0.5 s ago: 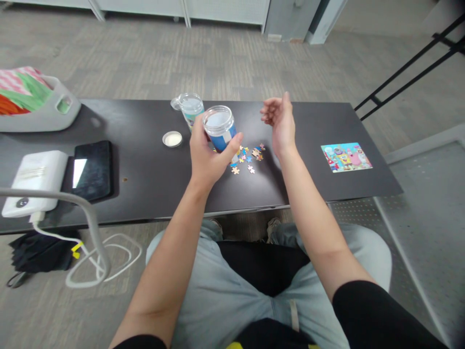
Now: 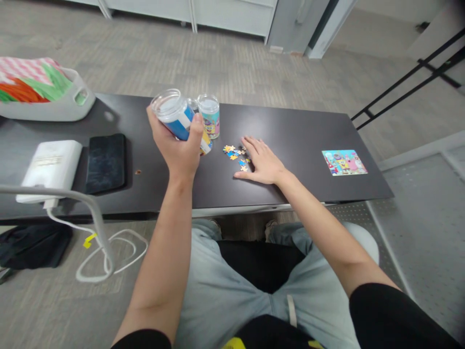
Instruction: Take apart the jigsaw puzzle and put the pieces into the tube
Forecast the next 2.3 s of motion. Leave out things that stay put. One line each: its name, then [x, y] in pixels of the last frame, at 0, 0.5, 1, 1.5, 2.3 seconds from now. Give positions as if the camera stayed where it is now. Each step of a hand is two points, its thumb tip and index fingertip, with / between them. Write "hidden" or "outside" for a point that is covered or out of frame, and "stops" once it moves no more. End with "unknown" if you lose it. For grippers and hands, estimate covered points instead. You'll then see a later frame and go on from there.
pile of jigsaw pieces: [238, 156] [231, 161] [232, 161] [239, 168] [245, 167]
left hand: [199, 120]/[173, 109] [200, 112]/[177, 109] [208, 113]/[183, 108] [206, 111]/[183, 107] [212, 112]/[187, 109]
right hand: [231, 180]/[237, 140] [225, 166]/[223, 162] [226, 167]/[225, 160] [230, 180]/[226, 166] [232, 173]/[239, 164]

